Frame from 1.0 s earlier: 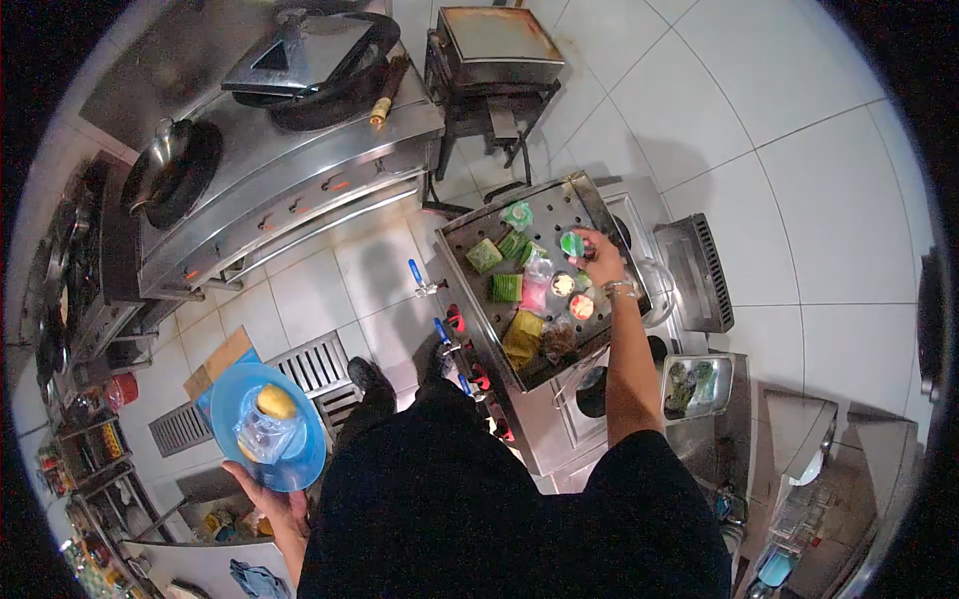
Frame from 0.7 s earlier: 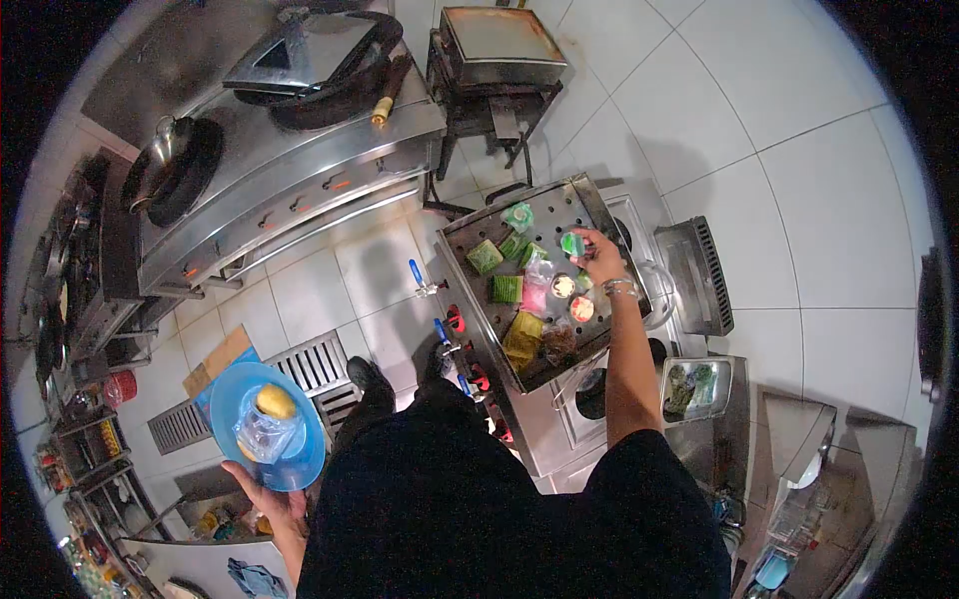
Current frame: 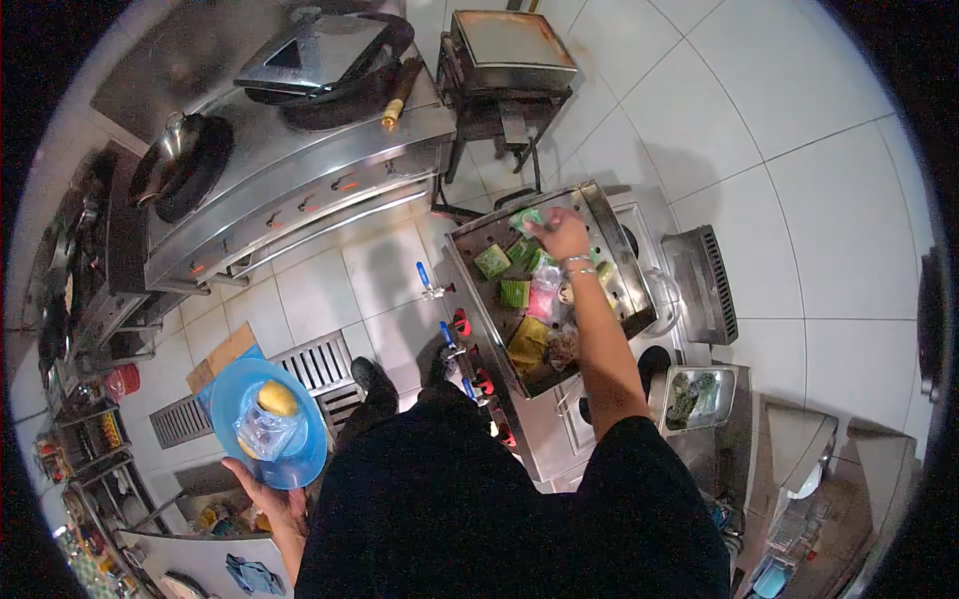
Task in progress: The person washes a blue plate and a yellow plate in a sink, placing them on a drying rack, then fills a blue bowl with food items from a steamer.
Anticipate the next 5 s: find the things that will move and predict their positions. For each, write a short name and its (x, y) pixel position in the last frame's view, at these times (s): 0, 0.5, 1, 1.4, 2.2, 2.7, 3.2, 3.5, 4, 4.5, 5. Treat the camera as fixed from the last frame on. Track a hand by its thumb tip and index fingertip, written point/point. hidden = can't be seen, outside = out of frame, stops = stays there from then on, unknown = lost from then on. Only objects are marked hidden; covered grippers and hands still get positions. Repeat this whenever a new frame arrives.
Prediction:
blue plastic bowl: (268, 424) (265, 434) (269, 428) (269, 431) (302, 378) (302, 395) (304, 389) (300, 389) (314, 390) (309, 382) (308, 382)
green cake in clear wrap: (526, 222) (554, 219) (557, 231) (558, 231) (331, 404) (326, 435) stops
green cake in clear wrap: hidden hidden hidden hidden (572, 261) (572, 261) (576, 250) (573, 249) (274, 367) (285, 363) (283, 362)
pink cake in clear wrap: (542, 297) (542, 297) (542, 297) (542, 297) (542, 297) (542, 297) (542, 297) (542, 297) (542, 297) (555, 284) (567, 270)
left hand: (223, 457)/(248, 427) (222, 470)/(245, 440) (223, 464)/(249, 433) (225, 466)/(249, 437) (259, 410)/(293, 380) (264, 430)/(293, 400) (307, 437)/(299, 406) (309, 434)/(297, 399) (305, 426)/(298, 397) (292, 418)/(296, 395) (297, 421)/(295, 395)
right hand: (530, 227)/(552, 212) (542, 224)/(565, 205) (552, 237)/(562, 212) (552, 238)/(560, 221) (334, 417)/(326, 350) (572, 251)/(592, 231) (574, 248)/(591, 240) (576, 246)/(591, 243) (314, 353)/(299, 336) (527, 274)/(517, 252) (584, 261)/(586, 252)

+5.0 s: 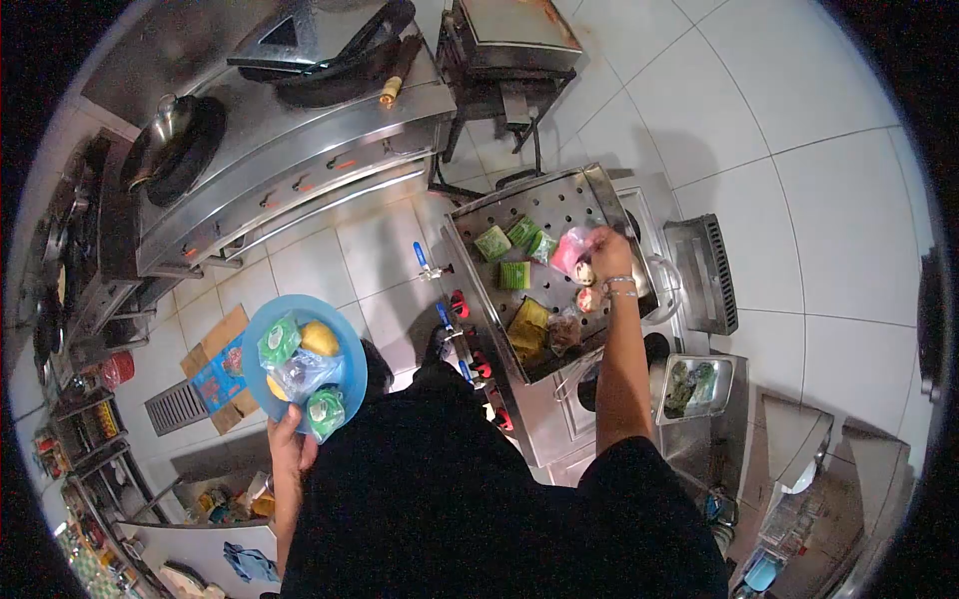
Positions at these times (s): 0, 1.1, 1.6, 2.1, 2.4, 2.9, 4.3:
yellowish leaf-wrapped packet: (527, 325) (527, 325) (535, 303) (539, 296) (533, 308) (534, 308) (546, 297)
right hand: (586, 242)/(589, 234) (538, 319)/(539, 292) (555, 309)/(547, 305) (549, 318)/(531, 307) (549, 312)/(535, 302) (530, 293)/(527, 289) (589, 310)/(604, 289)

